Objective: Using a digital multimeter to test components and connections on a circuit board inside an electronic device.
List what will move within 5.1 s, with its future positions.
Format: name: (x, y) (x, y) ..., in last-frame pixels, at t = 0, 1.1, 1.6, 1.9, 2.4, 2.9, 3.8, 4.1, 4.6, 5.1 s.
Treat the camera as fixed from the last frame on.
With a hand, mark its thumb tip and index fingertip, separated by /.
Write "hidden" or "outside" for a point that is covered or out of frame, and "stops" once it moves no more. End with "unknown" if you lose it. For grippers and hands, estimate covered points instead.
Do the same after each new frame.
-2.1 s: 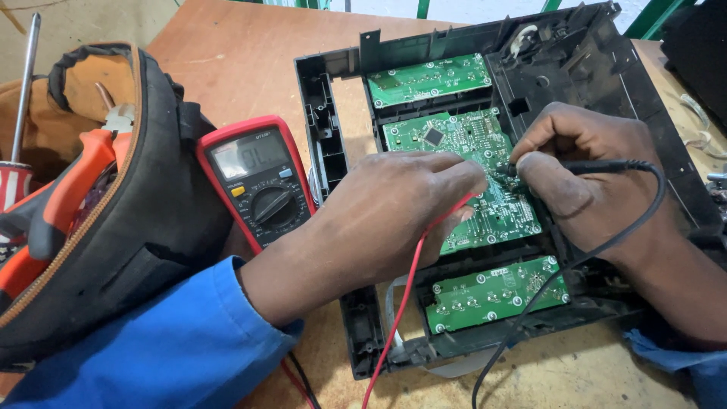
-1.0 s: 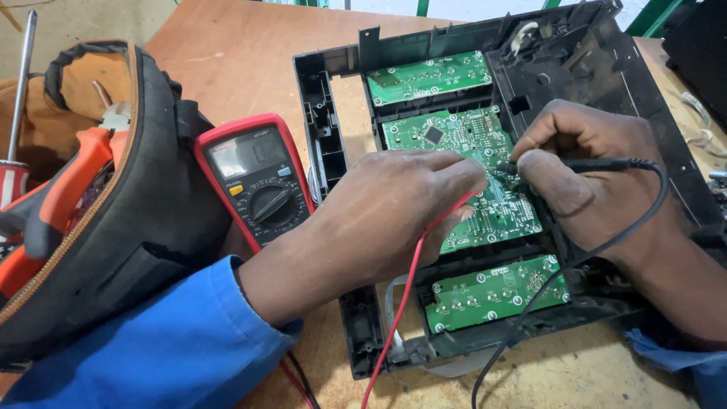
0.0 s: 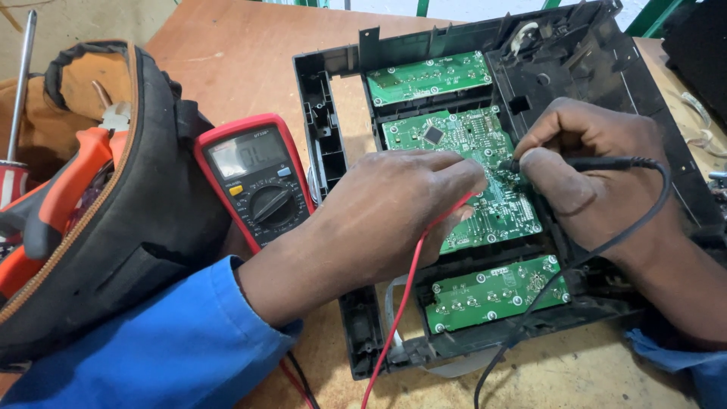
red multimeter probe: (463, 200) (458, 188) (458, 189) (461, 189) (455, 161) (451, 179) (447, 188) stops
black multimeter probe: (567, 164) (566, 169) (566, 168) (578, 162) (568, 135) (567, 142) (564, 144) (563, 146) stops
left hand: (455, 204)/(449, 205) (455, 192)/(454, 188) (447, 188)/(455, 191) (456, 193)/(453, 187) (456, 171)/(456, 162) (459, 184)/(461, 165) (445, 175)/(470, 143) (449, 173)/(470, 147) stops
right hand: (531, 150)/(522, 162) (522, 157)/(517, 173) (525, 160)/(515, 176) (533, 151)/(520, 168) (527, 130)/(522, 123) (529, 131)/(525, 134) (528, 137)/(522, 139) (527, 136)/(521, 141) (528, 138)/(523, 144) (520, 136)/(522, 140)

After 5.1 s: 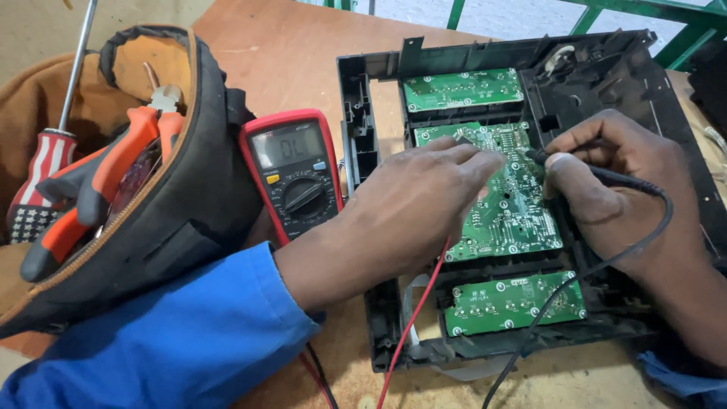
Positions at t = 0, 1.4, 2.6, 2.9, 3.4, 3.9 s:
red multimeter probe: (475, 199) (456, 233) (452, 215) (449, 216) (481, 158) (481, 161)
black multimeter probe: (590, 172) (589, 172) (580, 158) (575, 163) stops
left hand: (481, 182)/(502, 162) (445, 176)/(487, 176) (461, 168)/(477, 174) (465, 166)/(491, 144) (473, 162)/(485, 151) (473, 162)/(498, 133)
right hand: (551, 154)/(551, 158) (549, 151)/(556, 155) (548, 144)/(544, 140) (547, 151)/(542, 140) (550, 157)/(540, 146) (550, 154)/(541, 148)

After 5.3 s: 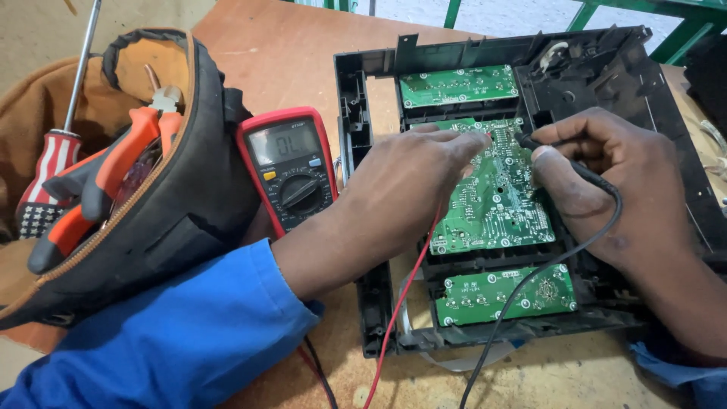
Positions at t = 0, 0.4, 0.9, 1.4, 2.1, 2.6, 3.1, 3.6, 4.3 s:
red multimeter probe: (473, 152) (485, 140) (485, 140) (487, 139) stops

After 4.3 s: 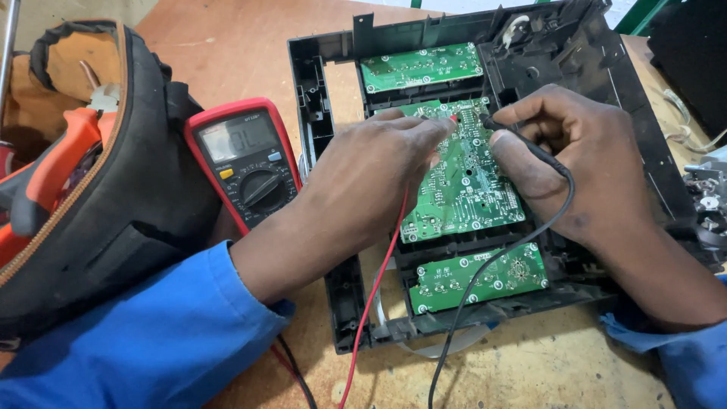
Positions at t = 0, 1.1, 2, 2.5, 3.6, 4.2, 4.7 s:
red multimeter probe: (453, 119) (448, 158) (445, 167) (445, 168) (444, 165) (442, 166) (416, 134)
black multimeter probe: (525, 143) (526, 143) (528, 135) (530, 129) (528, 133) (529, 133) (533, 128)
left hand: (428, 152)/(453, 119) (452, 168)/(441, 164) (452, 173)/(434, 169) (457, 176)/(432, 169) (443, 170)/(433, 167) (445, 170)/(430, 170) (423, 133)/(420, 134)
right hand: (498, 135)/(493, 127) (497, 141)/(496, 129) (490, 131)/(495, 122) (488, 126)/(492, 113) stops

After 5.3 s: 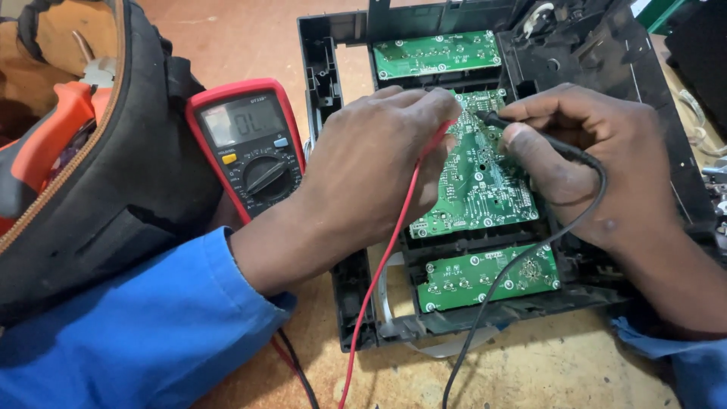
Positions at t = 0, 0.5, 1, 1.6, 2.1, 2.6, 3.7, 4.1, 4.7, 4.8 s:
red multimeter probe: (440, 132) (449, 186) (450, 194) (451, 215) stops
black multimeter probe: (542, 137) (540, 136) (538, 137) (538, 138) (538, 139) (559, 135) (550, 129) stops
left hand: (439, 137)/(444, 124) (442, 204)/(443, 202) (444, 208)/(446, 208) (434, 244)/(440, 230) (440, 226)/(441, 227) (431, 233)/(441, 227) (437, 230)/(441, 227) (430, 233)/(439, 231) (439, 227)/(440, 230) (440, 225)/(440, 230)
right hand: (507, 129)/(501, 117) (506, 129)/(505, 116) (504, 132)/(503, 117) (503, 131)/(502, 116) (503, 130)/(502, 117) (530, 144)/(516, 159) (521, 134)/(510, 149) stops

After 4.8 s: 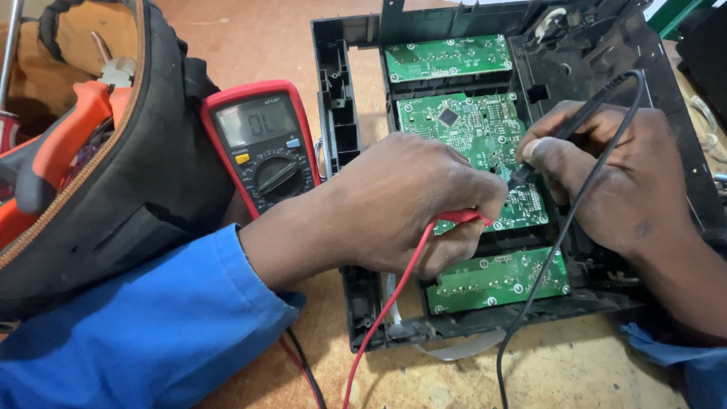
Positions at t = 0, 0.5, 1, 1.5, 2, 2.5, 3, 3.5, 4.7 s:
right hand: (530, 138)/(520, 155) (537, 131)/(534, 155) (532, 139)/(525, 162) (528, 141)/(520, 158) (528, 139)/(513, 165) (528, 138)/(510, 166) stops

